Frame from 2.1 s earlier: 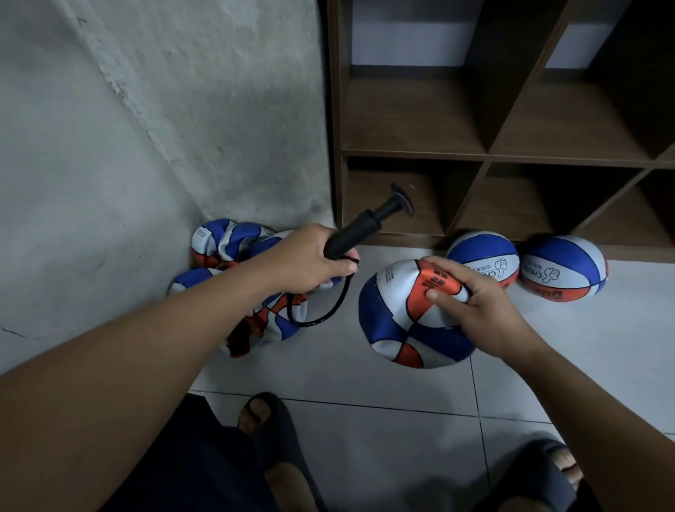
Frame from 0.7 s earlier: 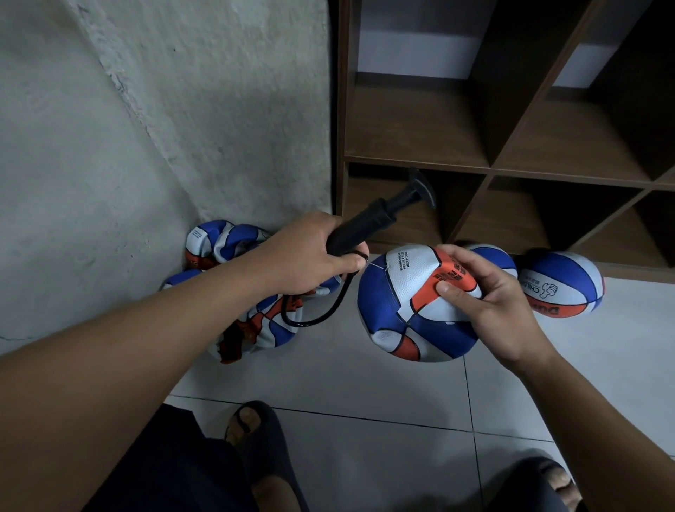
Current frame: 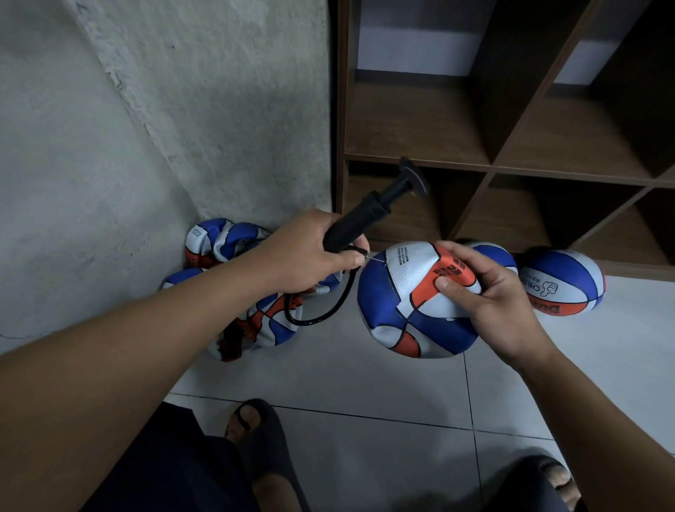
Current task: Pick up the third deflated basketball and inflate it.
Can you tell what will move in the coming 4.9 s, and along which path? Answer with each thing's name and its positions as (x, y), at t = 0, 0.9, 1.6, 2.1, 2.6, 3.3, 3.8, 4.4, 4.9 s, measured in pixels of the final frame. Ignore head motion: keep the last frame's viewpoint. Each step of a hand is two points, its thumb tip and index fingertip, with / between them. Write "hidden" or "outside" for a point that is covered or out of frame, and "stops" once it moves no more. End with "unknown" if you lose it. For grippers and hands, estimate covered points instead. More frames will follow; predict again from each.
blue, white and red basketball: (417, 300) (409, 313) (404, 332) (412, 327) (408, 327) (400, 322) (411, 321) (387, 338) (403, 335)
black hand pump with hose: (361, 219) (397, 247) (392, 272) (383, 254) (377, 247) (387, 257) (381, 244) (387, 265) (376, 260)
left hand: (364, 255)/(365, 252) (381, 278)/(370, 274) (378, 303)/(377, 296) (373, 290)/(374, 282) (365, 280)/(364, 276) (362, 280)/(362, 280) (366, 275)/(356, 273) (368, 291)/(353, 293) (356, 291)/(342, 288)
right hand: (442, 282)/(442, 245) (431, 278)/(429, 247) (396, 325)/(401, 282) (407, 310)/(430, 299) (404, 305)/(411, 287) (397, 300)/(420, 298) (401, 284)/(439, 301) (387, 287)/(415, 309) (390, 290)/(427, 307)

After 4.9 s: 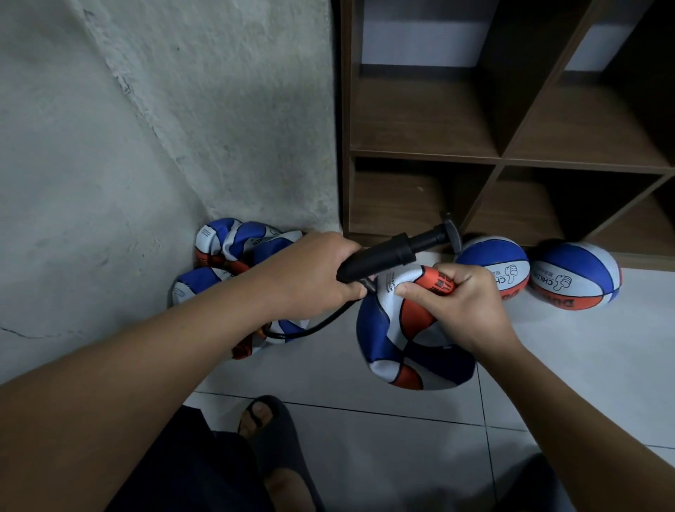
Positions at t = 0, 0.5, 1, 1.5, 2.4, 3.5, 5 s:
blue, white and red basketball: (411, 331) (385, 338) (394, 345) stops
black hand pump with hose: (383, 257) (361, 279) (355, 300) (370, 318) (391, 319) (394, 321) (387, 309)
left hand: (363, 287)/(349, 285) (357, 306)/(345, 308) (354, 326)/(334, 320) (358, 330)/(342, 327) (378, 321)/(364, 325) (383, 324)/(371, 322) (368, 310)/(351, 316)
right hand: (398, 287)/(436, 303) (392, 322)/(397, 311) (410, 335)/(402, 319) (411, 298)/(406, 311) (437, 300)/(426, 312) (436, 307)/(425, 320) (463, 293)/(460, 301)

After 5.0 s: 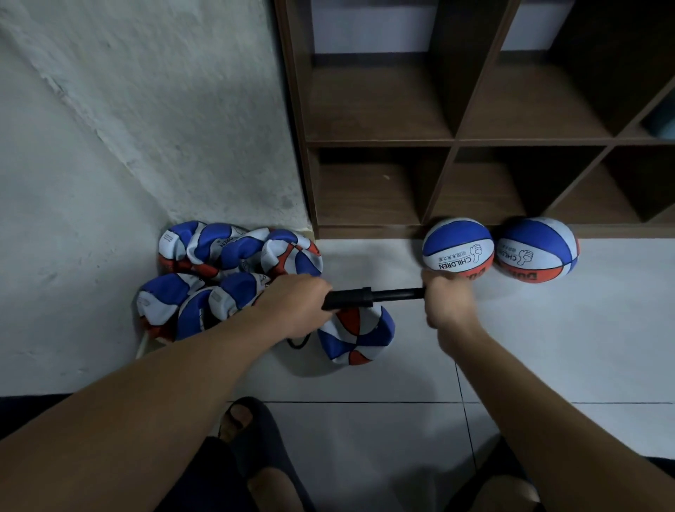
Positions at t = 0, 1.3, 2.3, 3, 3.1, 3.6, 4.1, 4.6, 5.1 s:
left hand: (336, 300)/(319, 308) (345, 304)/(334, 309) (349, 296)/(334, 302) (334, 290)/(318, 297) (336, 292)/(322, 298) (344, 297)/(335, 299) (334, 291)/(323, 297) (352, 297)/(334, 301) (338, 294)/(321, 299)
right hand: (425, 274)/(423, 282) (402, 279)/(400, 303) (403, 274)/(398, 297) (432, 269)/(427, 280) (417, 268)/(411, 287) (395, 269)/(393, 293) (418, 266)/(414, 285) (395, 266)/(391, 289) (423, 273)/(416, 288)

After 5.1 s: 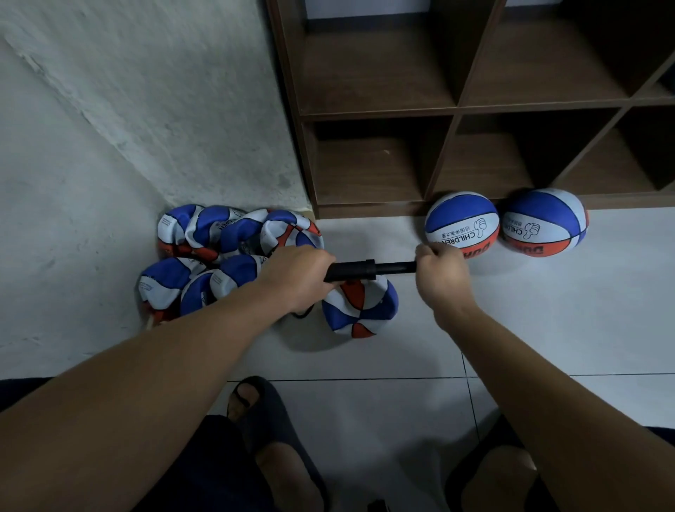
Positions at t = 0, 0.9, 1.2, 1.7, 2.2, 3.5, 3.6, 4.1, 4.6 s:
black hand pump with hose: (354, 270) (351, 270) (357, 275) (349, 273) (363, 277) (365, 272) (364, 271) (362, 271) (369, 281)
left hand: (339, 273)/(321, 279) (332, 269)/(316, 279) (341, 275)/(328, 283) (328, 273)/(313, 281) (344, 273)/(332, 282) (347, 273)/(343, 275) (350, 271)/(343, 274) (344, 269)/(333, 278) (349, 282)/(348, 282)
right hand: (425, 249)/(417, 264) (445, 250)/(438, 257) (403, 249)/(399, 272) (421, 263)/(423, 275) (409, 259)/(406, 276) (395, 240)/(394, 266) (393, 241)/(396, 267) (425, 245)/(418, 267) (411, 255)/(408, 281)

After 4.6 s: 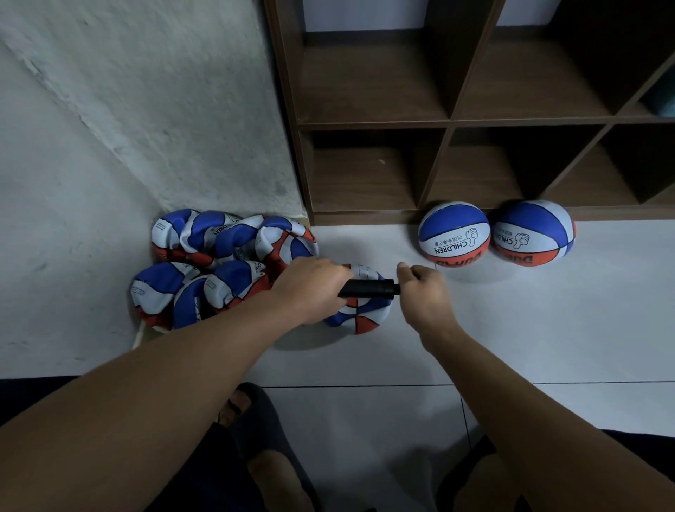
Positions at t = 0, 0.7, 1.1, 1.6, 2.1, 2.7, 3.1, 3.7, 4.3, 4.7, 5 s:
black hand pump with hose: (363, 288) (362, 290) (354, 278) (361, 286) (356, 279) (357, 287) (355, 285) (353, 290) (340, 272) (353, 284) (354, 285)
left hand: (344, 289)/(342, 289) (337, 291)/(336, 290) (331, 276)/(321, 283) (336, 287)/(334, 288) (337, 278)/(326, 283) (336, 286)/(332, 287) (338, 287)/(334, 287) (337, 289)/(330, 291) (324, 277)/(305, 284) (332, 286)/(327, 288) (335, 285)/(338, 285)
right hand: (405, 263)/(401, 289) (398, 268)/(389, 286) (420, 260)/(417, 272) (406, 265)/(398, 283) (403, 260)/(403, 278) (400, 268)/(393, 285) (385, 263)/(388, 285) (396, 266)/(392, 290) (435, 257)/(432, 266) (393, 260)/(389, 284) (392, 261)/(388, 285)

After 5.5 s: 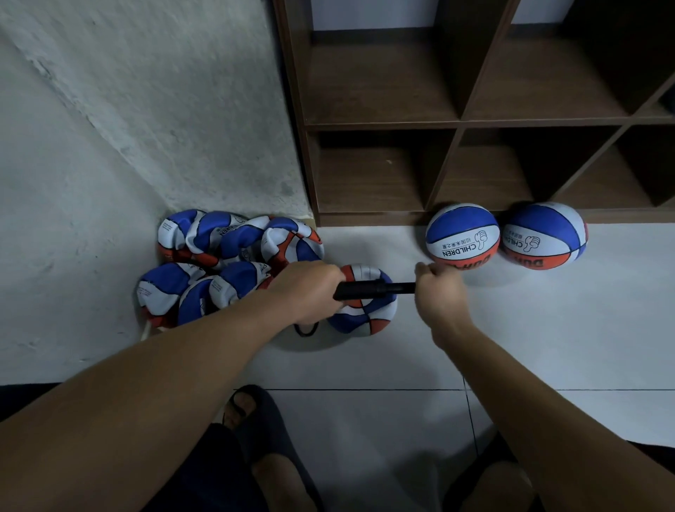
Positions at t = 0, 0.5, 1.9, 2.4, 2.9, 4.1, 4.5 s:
left hand: (350, 292)/(338, 301) (354, 292)/(367, 299) (339, 291)/(326, 292) (347, 302)/(343, 298) (337, 290)/(320, 295) (337, 296)/(331, 299) (344, 299)/(333, 300)
right hand: (422, 267)/(417, 285) (403, 267)/(403, 287) (437, 268)/(435, 280) (405, 274)/(400, 295) (438, 265)/(431, 281) (410, 276)/(404, 296) (392, 283)/(387, 301)

